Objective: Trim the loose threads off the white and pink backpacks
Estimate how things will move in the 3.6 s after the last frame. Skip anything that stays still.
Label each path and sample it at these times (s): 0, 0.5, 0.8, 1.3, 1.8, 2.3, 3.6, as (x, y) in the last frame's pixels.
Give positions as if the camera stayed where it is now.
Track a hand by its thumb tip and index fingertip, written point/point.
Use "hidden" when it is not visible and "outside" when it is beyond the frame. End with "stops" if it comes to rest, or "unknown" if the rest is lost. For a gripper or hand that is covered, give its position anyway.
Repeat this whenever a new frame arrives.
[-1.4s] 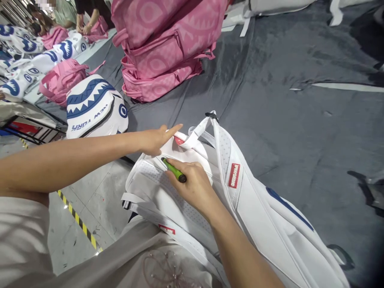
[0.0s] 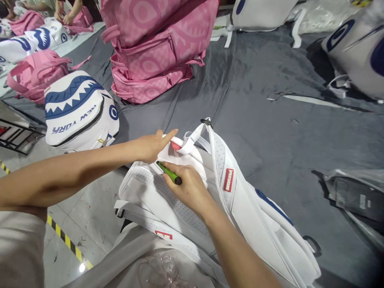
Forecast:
white backpack with red labels: (213, 210) (212, 210) (210, 210) (210, 211) (182, 195) (191, 193) (179, 212)
green thread snips: (170, 174) (170, 175) (170, 176) (172, 172) outside outside (175, 165)
left hand: (154, 157)/(176, 130) (154, 156)/(176, 131) (154, 157)/(176, 130) (153, 156)/(174, 131) (153, 152)/(168, 130) (151, 154)/(169, 131) (146, 168)/(143, 151)
right hand: (164, 173)/(157, 166) (165, 173)/(157, 169) (166, 174)/(160, 171) (163, 173)/(156, 166) (364, 219)/(339, 198) outside/(383, 205) (178, 167)/(171, 169)

